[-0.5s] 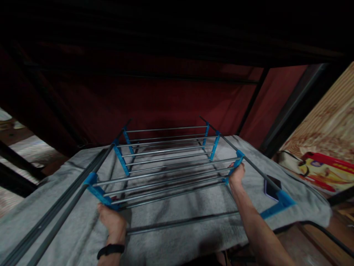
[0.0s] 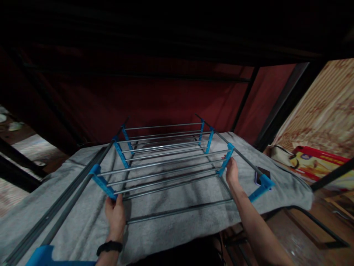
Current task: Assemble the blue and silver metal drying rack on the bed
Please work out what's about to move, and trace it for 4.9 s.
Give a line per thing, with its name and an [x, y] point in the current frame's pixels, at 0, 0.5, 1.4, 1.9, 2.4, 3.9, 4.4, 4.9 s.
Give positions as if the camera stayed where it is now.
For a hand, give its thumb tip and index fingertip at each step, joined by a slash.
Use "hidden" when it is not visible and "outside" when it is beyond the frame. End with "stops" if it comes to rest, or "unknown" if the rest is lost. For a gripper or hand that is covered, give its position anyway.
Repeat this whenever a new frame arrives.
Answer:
silver metal rod: [180, 211] [180, 211] [180, 211] [180, 211] [181, 208] [184, 220] [182, 222] [182, 224]
left hand: [120, 194]/[119, 196] [118, 196]/[117, 199] [119, 192]/[119, 194] [130, 205]/[125, 197] [164, 213]/[168, 210] [171, 229]/[173, 222] [171, 229]/[174, 223] [175, 233]/[180, 227]
right hand: [231, 160]/[227, 160] [232, 156]/[229, 159] [230, 156]/[228, 158] [229, 175]/[230, 174] [238, 221]/[237, 214] [240, 208]/[240, 204] [240, 208]/[239, 205] [240, 213]/[245, 206]

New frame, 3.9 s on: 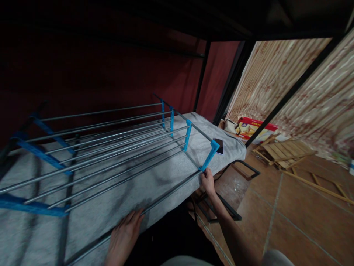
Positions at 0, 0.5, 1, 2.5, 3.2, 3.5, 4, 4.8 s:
blue and silver drying rack frame: [133, 148] [133, 148] [130, 155] [138, 152] stops
silver metal rod: [152, 205] [150, 207] [150, 209] [143, 221] [145, 222] [146, 221] stops
left hand: [142, 217]/[144, 210] [141, 218]/[145, 210] [146, 219]/[151, 211] outside outside outside outside outside
right hand: [202, 175]/[202, 172] [202, 175]/[201, 173] [202, 179]/[205, 172] outside outside outside outside outside

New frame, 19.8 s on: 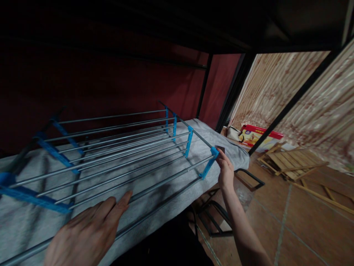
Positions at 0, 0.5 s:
blue and silver drying rack frame: [136, 151] [129, 157]
silver metal rod: [145, 192] [134, 198]
left hand: [107, 212]/[123, 195] [120, 213]/[135, 196]

